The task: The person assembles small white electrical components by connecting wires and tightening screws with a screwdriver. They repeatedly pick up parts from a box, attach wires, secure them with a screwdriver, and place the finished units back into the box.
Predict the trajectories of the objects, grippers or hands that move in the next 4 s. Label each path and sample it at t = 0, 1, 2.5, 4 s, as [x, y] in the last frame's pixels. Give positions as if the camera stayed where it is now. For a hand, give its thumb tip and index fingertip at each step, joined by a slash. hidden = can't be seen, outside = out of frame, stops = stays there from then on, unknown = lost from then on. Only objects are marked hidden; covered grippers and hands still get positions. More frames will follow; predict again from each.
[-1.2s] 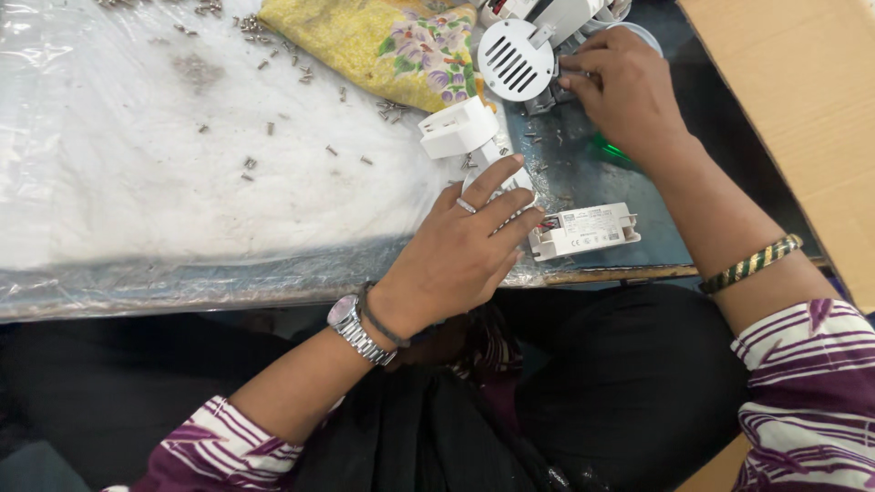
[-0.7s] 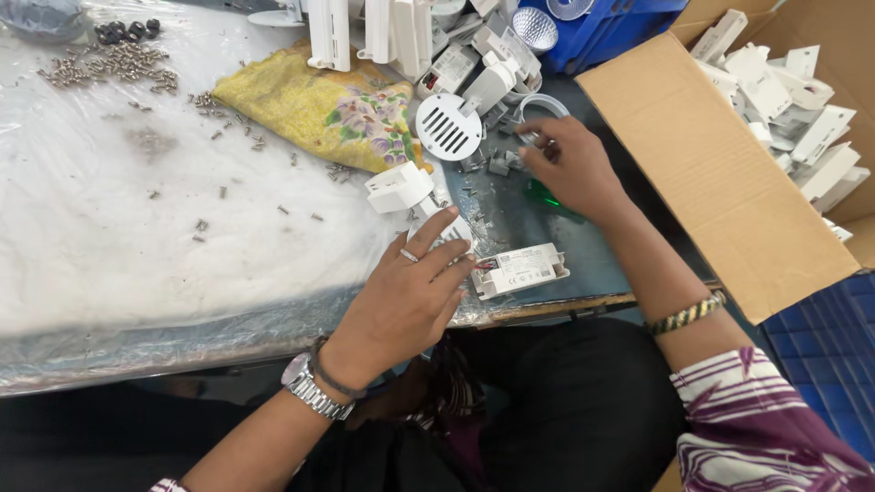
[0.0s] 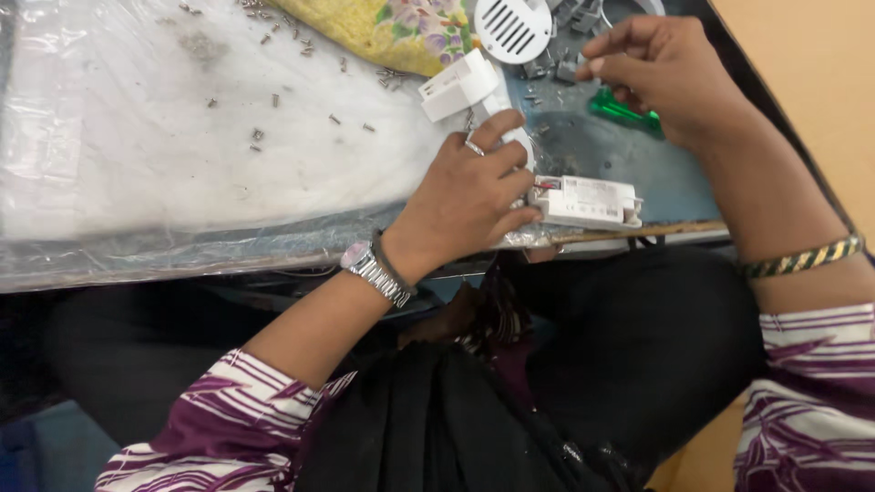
small gray plastic terminal cover: [569, 70] [589, 137] hidden [568, 185]
white rectangular LED driver: [585, 201] [575, 186] [577, 195] [586, 194]
left hand: [534, 221]/[522, 188] [525, 206]/[510, 180] [538, 208]/[535, 182] [510, 201]/[512, 189]
right hand: [596, 67]/[588, 56] [595, 155]/[587, 120] [561, 181]/[576, 161] [559, 207]/[565, 169]

